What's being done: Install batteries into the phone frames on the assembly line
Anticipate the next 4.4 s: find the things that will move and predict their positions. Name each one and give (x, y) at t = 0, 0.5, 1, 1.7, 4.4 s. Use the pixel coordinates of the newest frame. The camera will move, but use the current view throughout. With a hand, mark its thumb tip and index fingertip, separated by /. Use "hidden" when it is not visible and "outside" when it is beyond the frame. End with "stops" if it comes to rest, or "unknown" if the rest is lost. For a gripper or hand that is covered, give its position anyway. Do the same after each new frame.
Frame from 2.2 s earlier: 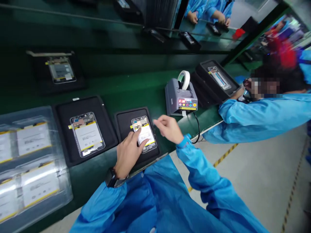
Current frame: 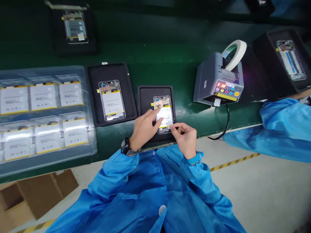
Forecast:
left hand: (161, 119)/(160, 110) (161, 119)/(160, 109) (161, 119)/(160, 109) (162, 118)/(160, 107) (23, 80)/(23, 99)
right hand: (170, 125)/(171, 130) (168, 126)/(170, 130) (169, 126)/(173, 129) (171, 120)/(177, 115) unknown

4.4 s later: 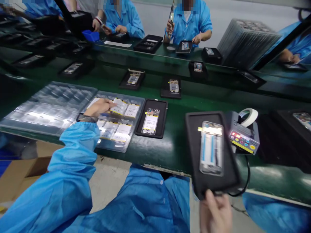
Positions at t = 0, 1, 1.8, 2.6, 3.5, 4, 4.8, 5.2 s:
white battery with yellow edges: (118, 106) (183, 144) (183, 145) (183, 148) stops
left hand: (122, 100)/(114, 107) (183, 145)/(185, 134) (180, 146)/(181, 132) (179, 150)/(183, 138) (181, 150)/(185, 143) (180, 149)/(183, 142) (179, 148)/(181, 143) (178, 149)/(181, 142)

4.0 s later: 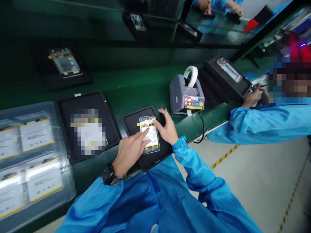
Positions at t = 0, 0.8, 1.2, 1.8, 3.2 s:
right hand: (157, 120)/(160, 113) (191, 111)/(192, 117) (190, 118)/(190, 120) (159, 143)/(159, 146) (157, 137)/(167, 124)

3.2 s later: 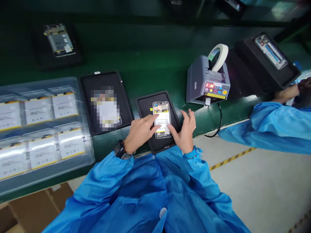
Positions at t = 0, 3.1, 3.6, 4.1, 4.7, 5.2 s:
black tray with phone frame: (269, 58) hidden (156, 121) (157, 119) (156, 123) (155, 124)
white battery with yellow edges: hidden hidden hidden outside (89, 119) (162, 117)
left hand: (158, 125)/(157, 117) outside unknown

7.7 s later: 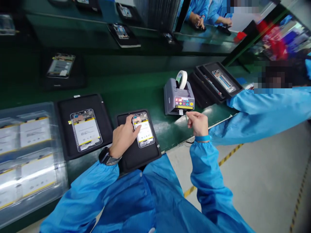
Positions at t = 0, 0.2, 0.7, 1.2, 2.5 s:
right hand: (185, 112)/(187, 116) (181, 111)/(185, 117) (181, 112)/(186, 117) (152, 139)/(152, 141) (150, 133)/(157, 131)

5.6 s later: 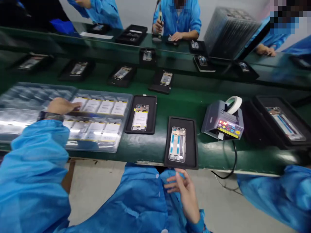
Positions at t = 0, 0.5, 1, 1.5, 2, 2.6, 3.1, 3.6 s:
white battery with yellow edges: (79, 104) (110, 116) (143, 130) (178, 143) stops
right hand: (177, 173)/(176, 172) (189, 157)/(191, 150) (182, 158)/(185, 152) (187, 156)/(187, 154) (187, 156)/(186, 153) (184, 137)/(188, 138) stops

